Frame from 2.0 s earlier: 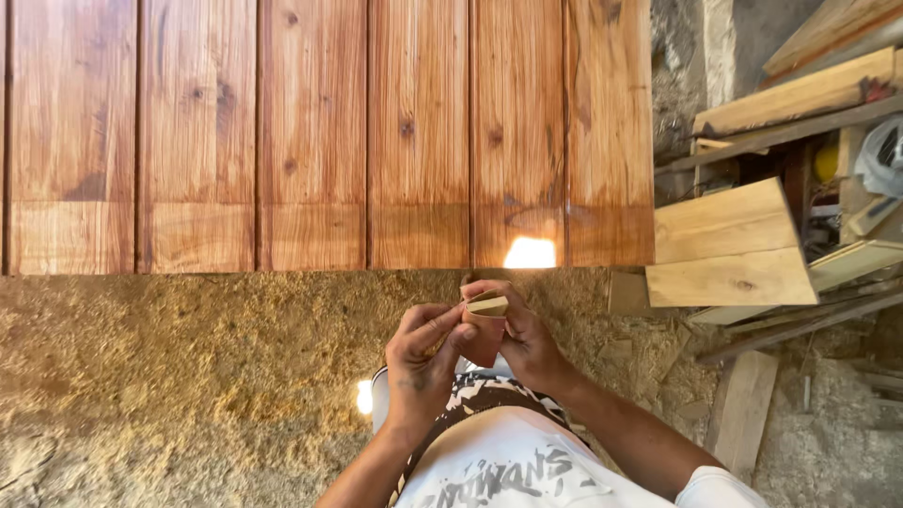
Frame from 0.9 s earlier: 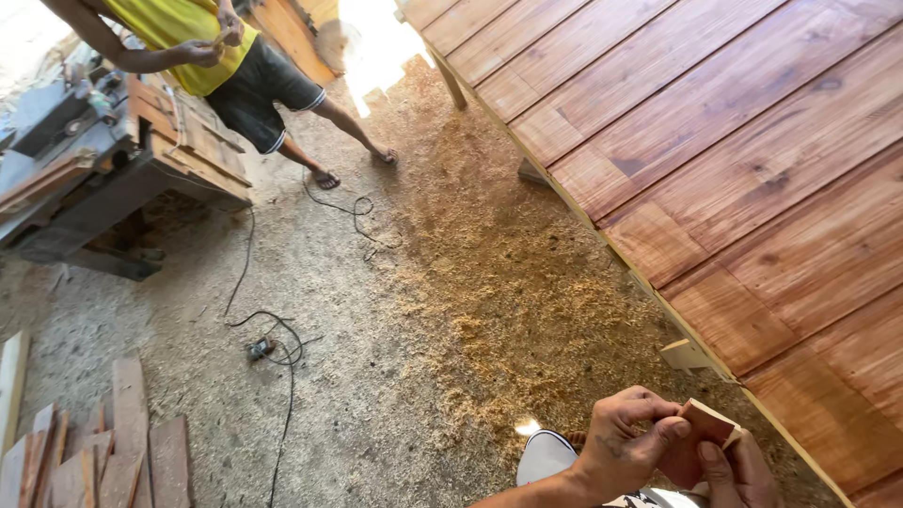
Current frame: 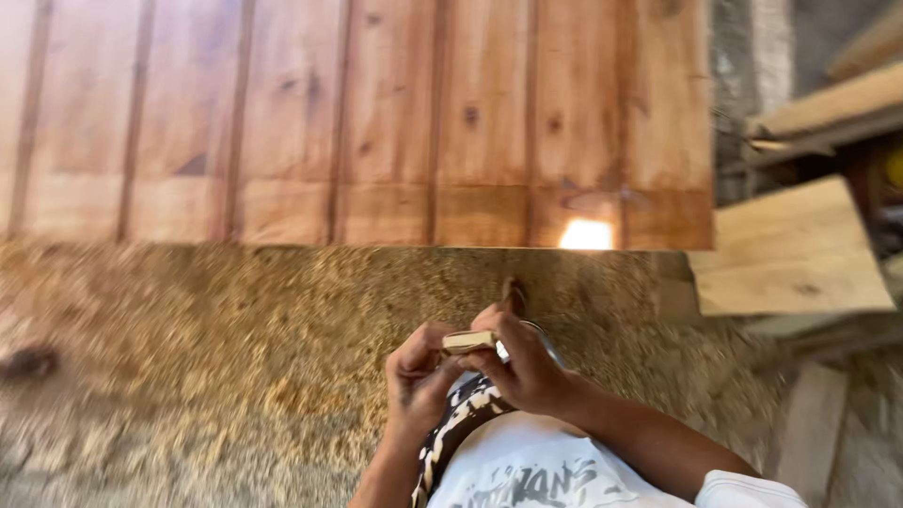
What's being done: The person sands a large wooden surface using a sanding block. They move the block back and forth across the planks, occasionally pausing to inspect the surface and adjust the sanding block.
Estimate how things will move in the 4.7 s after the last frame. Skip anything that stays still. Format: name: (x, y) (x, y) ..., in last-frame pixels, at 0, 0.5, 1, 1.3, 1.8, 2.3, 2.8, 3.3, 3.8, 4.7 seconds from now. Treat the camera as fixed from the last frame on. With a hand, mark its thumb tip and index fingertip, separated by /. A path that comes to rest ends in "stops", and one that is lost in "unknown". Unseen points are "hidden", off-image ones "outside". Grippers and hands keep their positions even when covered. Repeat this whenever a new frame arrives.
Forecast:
sandpaper-wrapped wooden sanding block: (470, 343) (606, 260) (658, 181) (655, 177) (659, 151) (674, 8) outside outside (647, 14) (669, 97)
left hand: (471, 356)/(467, 348) (602, 244)/(597, 253) (596, 150)/(595, 150) (535, 53)/(531, 60) (539, 45)/(533, 46) (542, 9)/(537, 5) (538, 8)/(533, 6) (535, 10)/(529, 8) (536, 6)/(531, 4) outside/(544, 1)
right hand: (474, 353)/(476, 338) (621, 250)/(595, 246) (657, 177)/(658, 185) (658, 175)/(661, 186) (657, 148)/(661, 150) (669, 16)/(670, 9) outside outside (645, 28)/(653, 32) (671, 104)/(677, 101)

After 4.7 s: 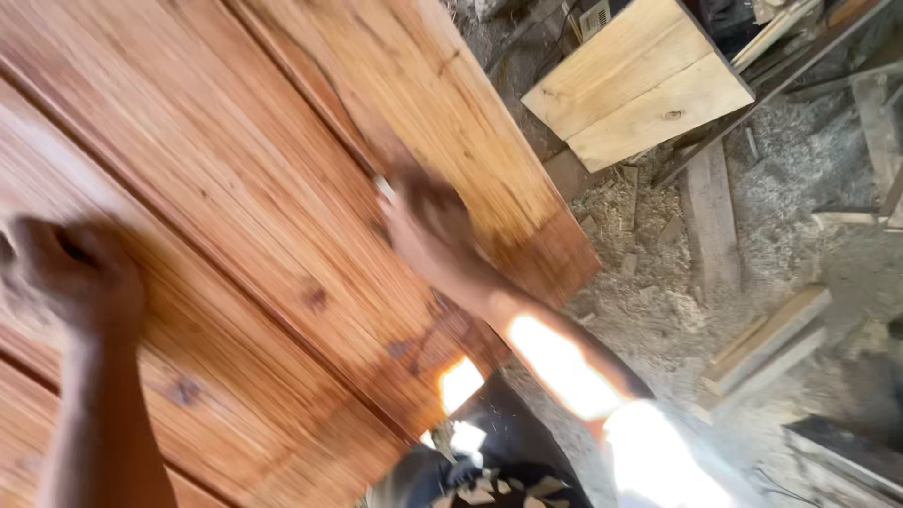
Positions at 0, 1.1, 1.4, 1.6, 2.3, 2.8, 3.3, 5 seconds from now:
sandpaper-wrapped wooden sanding block: (385, 192) (485, 313) (466, 266) (494, 307) (341, 123) (280, 61) (315, 128) outside
left hand: (63, 226)/(66, 237) (146, 333)/(142, 339) (150, 326)/(150, 334) (150, 332)/(149, 338) (164, 326)/(160, 340) (159, 327)/(151, 343) (162, 332)/(147, 341) (154, 348)/(145, 352)
right hand: (396, 202)/(400, 188) (459, 280)/(471, 278) (465, 275)/(464, 263) (485, 304)/(494, 306) (363, 148)/(353, 133) (286, 100)/(300, 96) (310, 138)/(324, 120) outside

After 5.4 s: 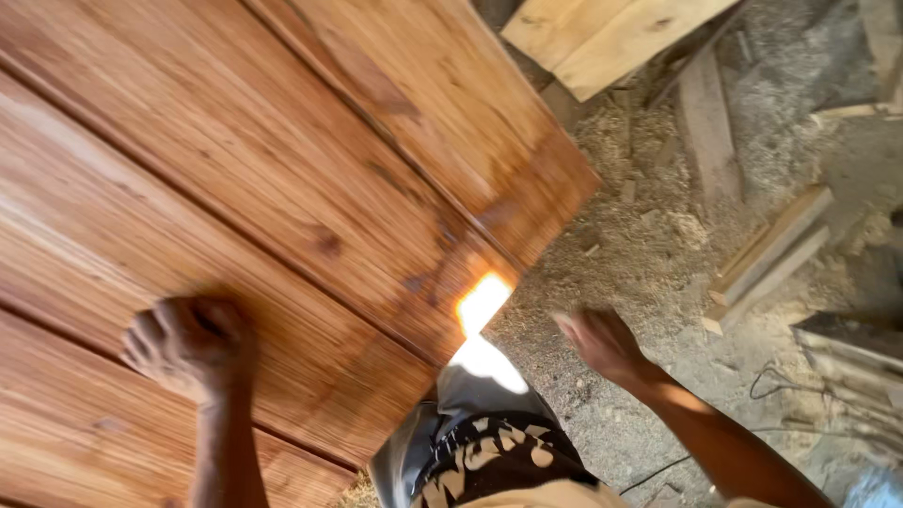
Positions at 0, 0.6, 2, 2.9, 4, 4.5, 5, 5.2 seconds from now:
sandpaper-wrapped wooden sanding block: (566, 322) (649, 355) (505, 336) (363, 267) outside outside (93, 45) (134, 69)
left hand: (196, 311)/(197, 321) (516, 248)/(489, 205) (395, 384)/(379, 365) outside outside outside outside outside
right hand: (571, 321)/(572, 331) (658, 332)/(632, 338) (515, 351)/(508, 342) (350, 268)/(358, 259) outside outside outside (161, 97)/(170, 94)

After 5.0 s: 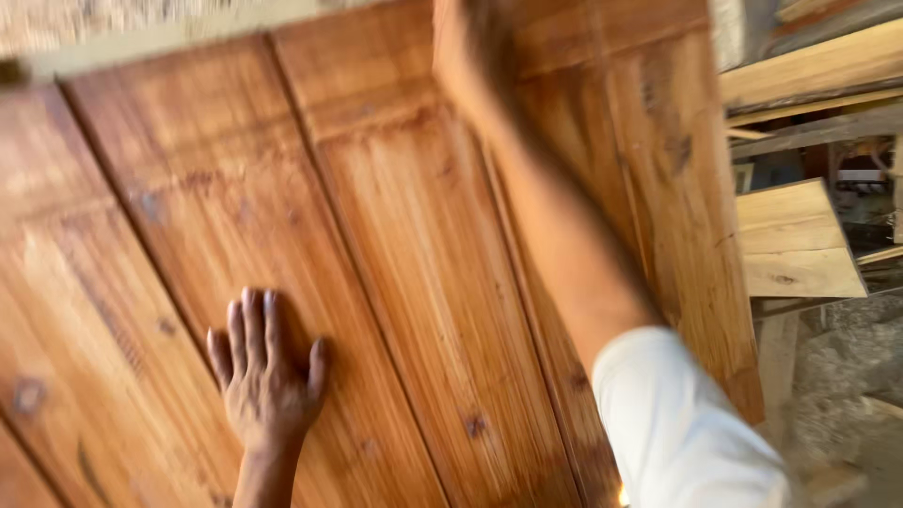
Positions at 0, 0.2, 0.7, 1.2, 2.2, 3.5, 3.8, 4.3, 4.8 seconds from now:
sandpaper-wrapped wooden sanding block: (512, 215) (515, 231) (540, 292) (557, 398) (585, 489) hidden (492, 143) (476, 125) outside
left hand: (320, 331)/(261, 287) (319, 317)/(256, 269) (408, 383)/(333, 327) (410, 380)/(337, 329) (331, 342)/(254, 310) (313, 345)/(235, 312) (316, 337)/(235, 302) (312, 341)/(229, 305) (345, 378)/(283, 338)
right hand: (444, 3)/(453, 14) (518, 253)/(523, 253) (534, 322)/(542, 324) (555, 424)/(567, 416) (576, 496)/(589, 498) (451, 19)/(465, 4) (475, 124)/(480, 120) (471, 131)/(484, 120) outside

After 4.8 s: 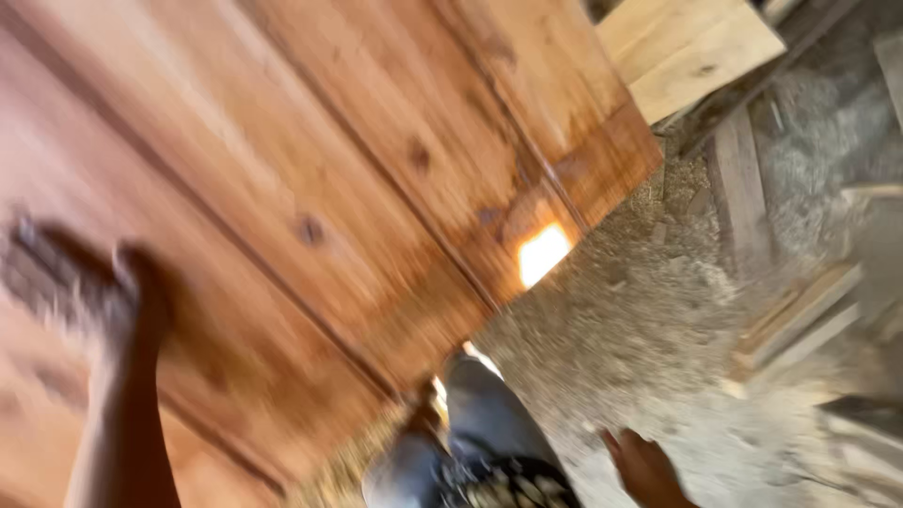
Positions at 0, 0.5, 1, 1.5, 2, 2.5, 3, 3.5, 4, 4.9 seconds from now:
sandpaper-wrapped wooden sanding block: (598, 433) (640, 357) (639, 341) (556, 384) (425, 421) (365, 353) (410, 376) (431, 401) (371, 337) (315, 300)
left hand: (124, 282)/(9, 261) (498, 283)/(454, 252) (568, 317)/(502, 294) (507, 418)/(490, 373) (129, 495)/outside (130, 475)/(54, 486) (129, 465)/(45, 488) (146, 453)/(66, 465) (148, 451)/(70, 462) (121, 451)/(35, 458)
right hand: (606, 378)/(612, 371) (633, 322)/(634, 349) (634, 313)/(625, 332) (555, 374)/(544, 375) (422, 424)/(432, 411) (379, 377)/(392, 372) (402, 382)/(410, 373) (414, 391)/(421, 386) (377, 356)/(380, 345) (314, 303)/(333, 298)

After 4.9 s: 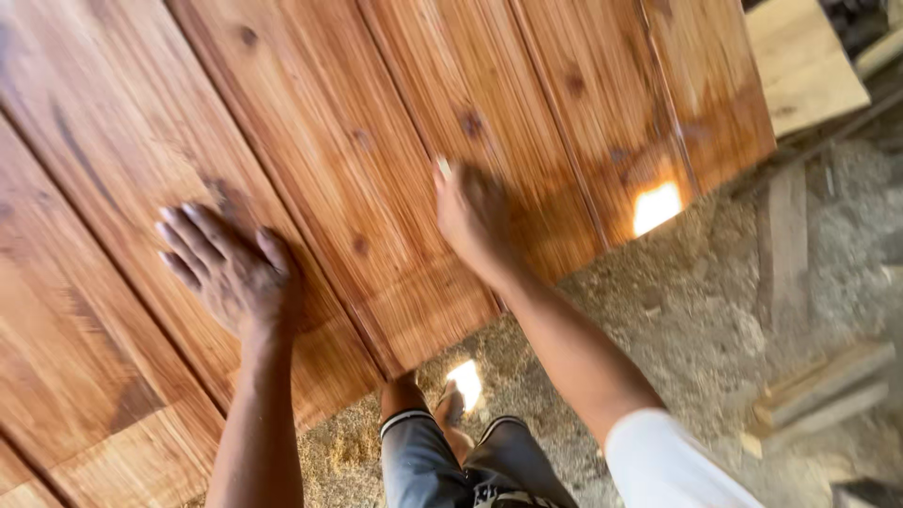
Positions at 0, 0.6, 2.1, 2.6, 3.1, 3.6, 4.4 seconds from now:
sandpaper-wrapped wooden sanding block: (444, 171) outside hidden outside outside outside outside
left hand: (259, 220)/(186, 199) outside outside outside outside outside outside
right hand: (444, 172)/(459, 176) outside outside outside (329, 8)/(341, 0) outside outside

